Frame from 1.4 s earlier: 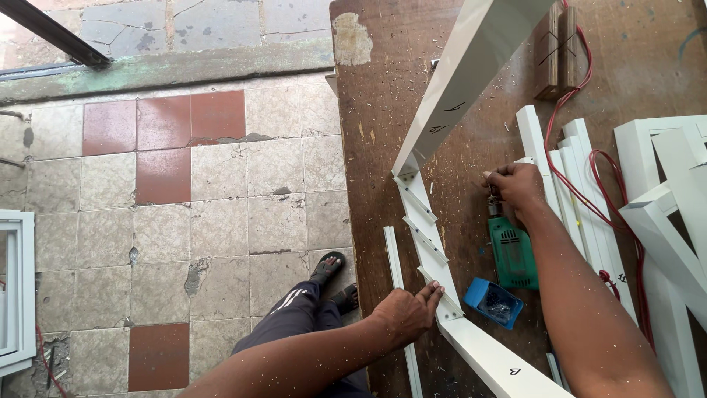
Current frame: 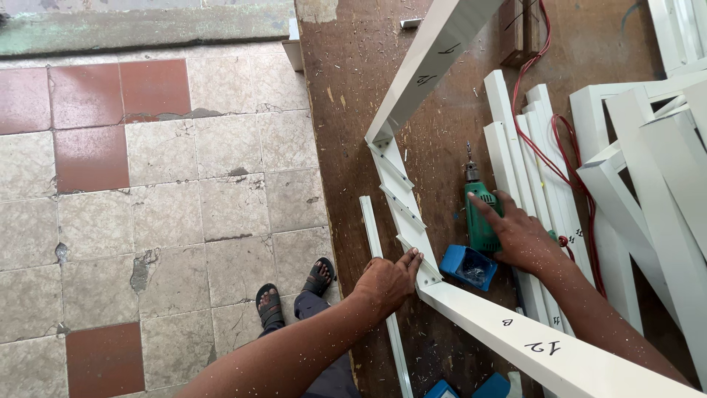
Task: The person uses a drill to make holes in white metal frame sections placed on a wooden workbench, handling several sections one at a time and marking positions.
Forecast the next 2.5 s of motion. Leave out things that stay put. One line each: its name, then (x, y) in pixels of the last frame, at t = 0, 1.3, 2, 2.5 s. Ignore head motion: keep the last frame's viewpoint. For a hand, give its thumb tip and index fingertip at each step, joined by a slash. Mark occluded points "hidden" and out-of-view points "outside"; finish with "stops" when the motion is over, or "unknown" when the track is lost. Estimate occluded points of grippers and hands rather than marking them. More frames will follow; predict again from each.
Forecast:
green electric drill: (482, 216) (504, 280) (499, 278) (496, 277)
right hand: (499, 259)/(471, 196) (517, 312)/(493, 262) (509, 314)/(488, 262) (506, 316)/(484, 260)

